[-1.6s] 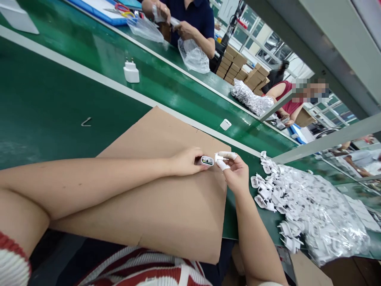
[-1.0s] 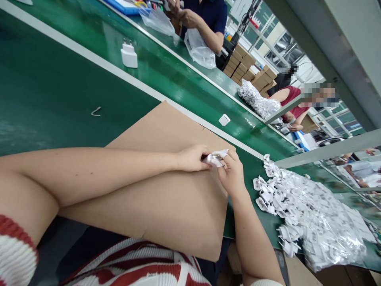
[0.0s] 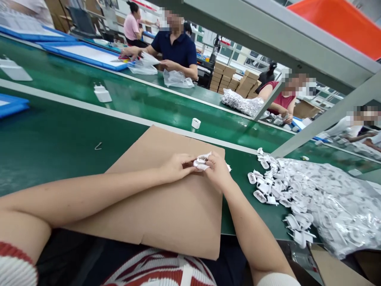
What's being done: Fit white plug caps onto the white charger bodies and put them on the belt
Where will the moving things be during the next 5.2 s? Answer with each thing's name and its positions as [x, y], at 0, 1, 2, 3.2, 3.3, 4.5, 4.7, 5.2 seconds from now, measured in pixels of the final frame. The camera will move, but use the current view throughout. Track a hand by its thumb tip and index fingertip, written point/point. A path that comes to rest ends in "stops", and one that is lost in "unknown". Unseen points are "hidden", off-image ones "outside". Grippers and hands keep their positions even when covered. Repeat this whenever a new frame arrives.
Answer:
white charger body: [200, 164] [196, 168] [194, 122] [149, 111] stops
white plug cap: [202, 160] [198, 166] [195, 118] [149, 105] stops
white charger body: [196, 123] [196, 123] [196, 123] [194, 163] [193, 163] [194, 166] [199, 160] [192, 116]
white plug cap: hidden hidden [229, 157] [200, 161] [199, 161] [197, 164] [200, 156] [193, 111]
left hand: [199, 168]/[201, 165] [198, 170]/[195, 169] [189, 120]/[186, 111] [201, 172]/[198, 168] [201, 171]/[197, 169] [202, 172]/[203, 164] [202, 164]/[202, 158] [189, 120]/[187, 113]
right hand: [203, 166]/[197, 160] [202, 167]/[198, 160] [221, 154]/[224, 153] [206, 164]/[200, 160] [205, 167]/[198, 162] [203, 167]/[199, 152] [206, 157]/[218, 142] [206, 158]/[211, 148]

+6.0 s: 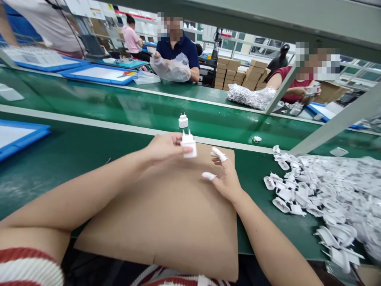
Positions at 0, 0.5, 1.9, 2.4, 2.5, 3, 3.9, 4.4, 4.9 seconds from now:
white charger body: [189, 149] [201, 179] hidden [94, 111] stops
white plug cap: [188, 138] [203, 164] hidden [89, 105] stops
small white part with circuit board: [257, 139] [257, 139] [257, 139] [257, 139] [257, 139] [261, 147] [300, 169] [255, 156] [271, 172]
left hand: [195, 149]/[193, 141] [200, 187]/[202, 164] unknown
right hand: [205, 172]/[212, 149] [209, 182]/[208, 167] [235, 160]/[251, 155] [234, 161]/[246, 156] [233, 160]/[245, 156] [229, 160]/[240, 156] [244, 155]/[249, 145] [240, 156]/[243, 149] [255, 158]/[249, 151]

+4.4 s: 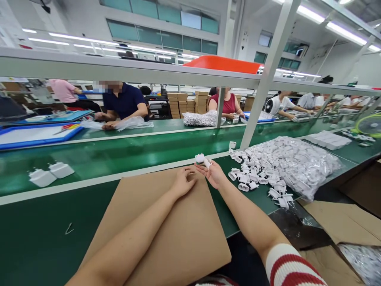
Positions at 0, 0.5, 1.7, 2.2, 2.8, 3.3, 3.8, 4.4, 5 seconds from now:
small white part with circuit board: [199, 158] [206, 162] hidden hidden hidden hidden hidden hidden hidden
white charger body: hidden [229, 146] [229, 146] [229, 146] [229, 146] [229, 146] [229, 146] [184, 153] [186, 175]
right hand: [202, 164]/[203, 158] [211, 161]/[205, 157] unknown

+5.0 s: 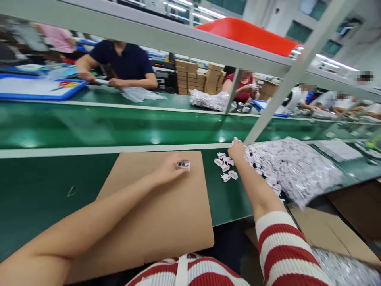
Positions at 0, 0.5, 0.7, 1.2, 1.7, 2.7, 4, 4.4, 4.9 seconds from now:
white charger body: [184, 164] [177, 177] [178, 175] [177, 176] [171, 177] [157, 180] [156, 143] [152, 131] [32, 126]
white plug cap: [235, 141] [215, 145] [159, 171] outside outside hidden [151, 139] [151, 126] [30, 118]
left hand: [189, 168]/[189, 163] [177, 184]/[175, 171] [174, 183]/[173, 177] [173, 183]/[172, 179] [173, 182]/[170, 180] [175, 182]/[170, 181] [165, 143]/[164, 140] [162, 136]/[149, 127] [188, 177]/[189, 161]
right hand: [233, 147]/[235, 140] [230, 147]/[227, 141] [203, 156]/[205, 146] [177, 167]/[179, 160] [169, 175]/[166, 174] [176, 175]/[176, 176] [177, 169]/[179, 162] [175, 172]/[176, 165] [187, 166]/[185, 162]

